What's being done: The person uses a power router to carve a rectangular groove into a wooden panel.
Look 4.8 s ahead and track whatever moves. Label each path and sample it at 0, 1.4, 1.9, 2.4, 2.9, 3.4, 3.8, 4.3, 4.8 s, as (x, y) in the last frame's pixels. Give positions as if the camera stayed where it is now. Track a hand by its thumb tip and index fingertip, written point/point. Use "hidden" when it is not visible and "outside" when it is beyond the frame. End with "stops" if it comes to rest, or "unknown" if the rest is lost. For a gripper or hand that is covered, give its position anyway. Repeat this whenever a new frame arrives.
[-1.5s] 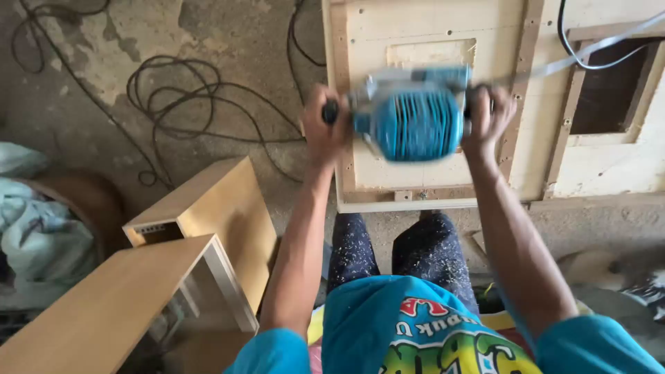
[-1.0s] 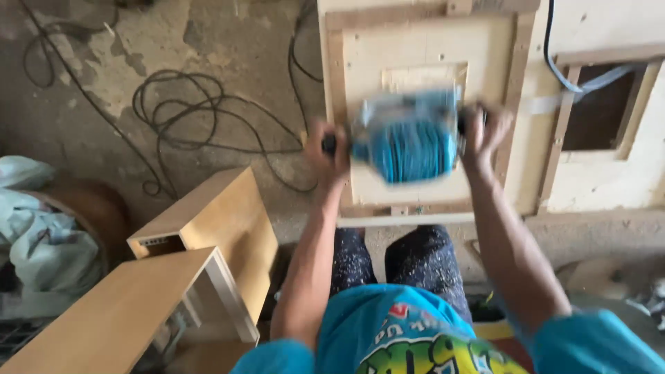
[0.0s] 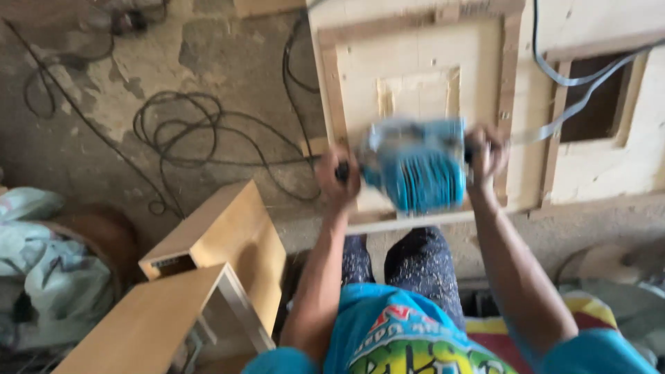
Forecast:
blue power router: (416, 171) (409, 108) (402, 96) (401, 170) (386, 45) (389, 51) (397, 166) (410, 130) (413, 113)
left hand: (352, 157)/(347, 163) (339, 92)/(333, 100) (326, 85)/(324, 94) (340, 147)/(334, 149) (315, 34)/(310, 51) (319, 43)/(311, 54) (337, 150)/(331, 152) (341, 126)/(335, 131) (341, 122)/(336, 127)
right hand: (478, 133)/(471, 139) (450, 86)/(468, 80) (454, 75)/(463, 67) (462, 137)/(453, 145) (455, 18)/(452, 37) (468, 21)/(463, 16) (458, 127)/(455, 136) (483, 91)/(479, 90) (480, 71)/(471, 69)

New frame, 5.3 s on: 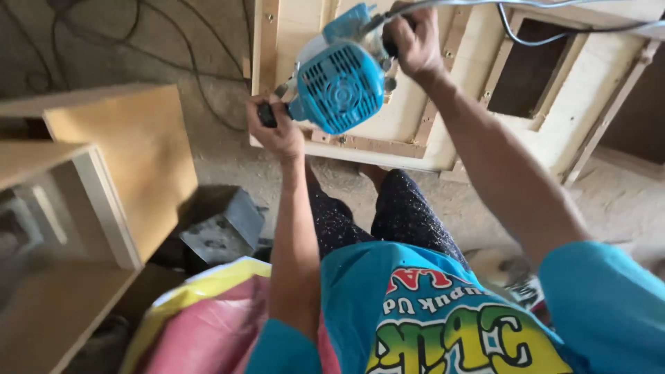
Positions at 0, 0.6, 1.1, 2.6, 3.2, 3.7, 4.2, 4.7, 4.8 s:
blue power router: (338, 79) (486, 60) (468, 54) (388, 22) (456, 35) (393, 22) (433, 44) (381, 2) (364, 11)
left hand: (275, 95)/(275, 101) (462, 131)/(440, 135) (413, 110)/(390, 101) (320, 51)/(302, 34) (426, 120)/(405, 117) (327, 55)/(307, 43) (407, 123)/(387, 127) (322, 43)/(296, 24) (316, 51)/(296, 39)
right hand: (400, 19)/(397, 28) outside outside outside outside outside outside outside outside

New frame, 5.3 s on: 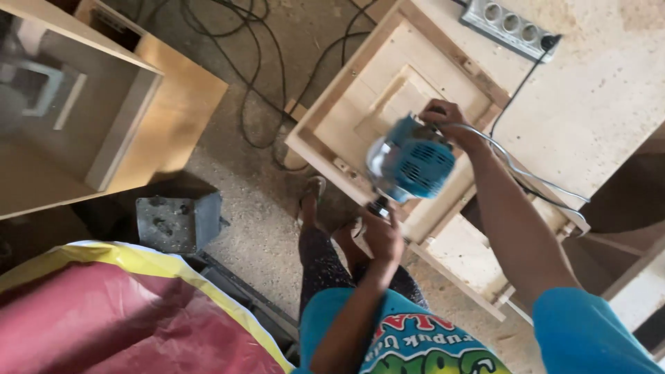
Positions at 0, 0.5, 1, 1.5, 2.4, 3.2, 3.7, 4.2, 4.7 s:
blue power router: (414, 162) (395, 126) (394, 142) (403, 137) (397, 153) (333, 171) (340, 168) (310, 111) (353, 155)
left hand: (389, 202)/(364, 201) (343, 138)/(333, 122) (376, 186)/(346, 180) (353, 153)/(340, 132) (371, 187)/(346, 181) (311, 121)/(308, 115) (309, 127)/(304, 118) (292, 78)/(289, 75) (322, 118)/(317, 111)
right hand: (422, 115)/(425, 118) (443, 114)/(438, 119) (410, 92)/(412, 97) (441, 116)/(440, 128) (415, 113)/(417, 114) (377, 226)/(369, 235) (368, 195)/(371, 190) (351, 149)/(355, 149) (382, 179)/(383, 176)

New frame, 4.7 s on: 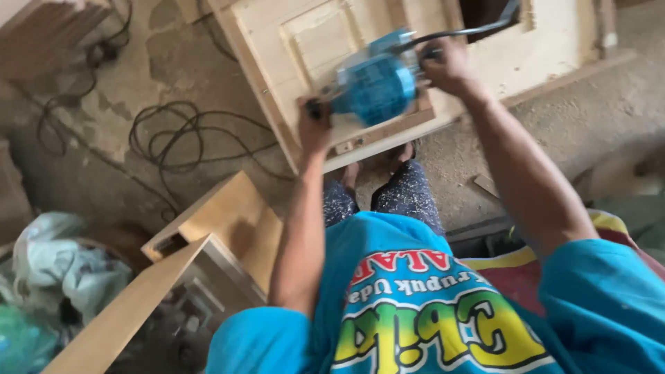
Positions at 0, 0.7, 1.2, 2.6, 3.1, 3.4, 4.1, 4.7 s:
blue power router: (376, 86) (323, 102) (386, 84) (345, 72) (308, 81) (353, 72) (351, 92) (315, 34)
left hand: (323, 101)/(314, 101) (282, 112)/(279, 115) (331, 95)/(313, 92) (301, 81)/(289, 82) (271, 95)/(258, 98) (304, 82)/(294, 87) (305, 101)/(288, 96) (271, 48)/(259, 55)
right hand: (421, 66)/(418, 62) (374, 78)/(383, 66) (433, 65)/(432, 60) (400, 56)/(404, 59) (358, 67)/(370, 53) (401, 65)/(408, 58) (396, 77)/(405, 68) (362, 6)/(370, 7)

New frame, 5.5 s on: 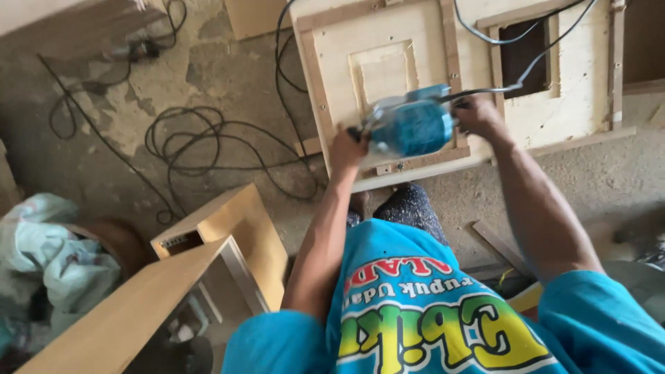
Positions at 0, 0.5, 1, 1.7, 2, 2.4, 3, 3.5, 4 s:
blue power router: (410, 125) (409, 125) (362, 116) (421, 108) (386, 118) (365, 122) (375, 125) (413, 119) (431, 60)
left hand: (367, 131)/(356, 138) (359, 132)/(345, 125) (328, 126)/(312, 123) (374, 124)/(346, 107) (346, 141)/(332, 134) (330, 137)/(315, 134) (334, 124)/(329, 129) (370, 116)/(359, 120) (380, 56)/(369, 65)
right hand: (451, 113)/(451, 116) (445, 114)/(445, 122) (418, 105)/(425, 108) (455, 97)/(461, 109) (427, 100)/(436, 105) (413, 105)/(421, 106) (418, 116)/(428, 100) (455, 106)/(449, 101) (468, 44)/(464, 42)

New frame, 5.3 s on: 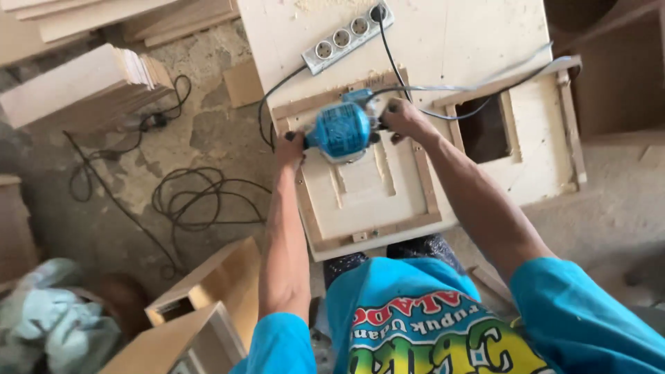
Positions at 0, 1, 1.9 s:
blue power router: (344, 129) (394, 182) (397, 134)
left hand: (301, 121)/(301, 130) (349, 175)/(338, 176) (350, 135)/(341, 133)
right hand: (387, 112)/(390, 115) (430, 173)/(428, 172) (435, 127)/(430, 129)

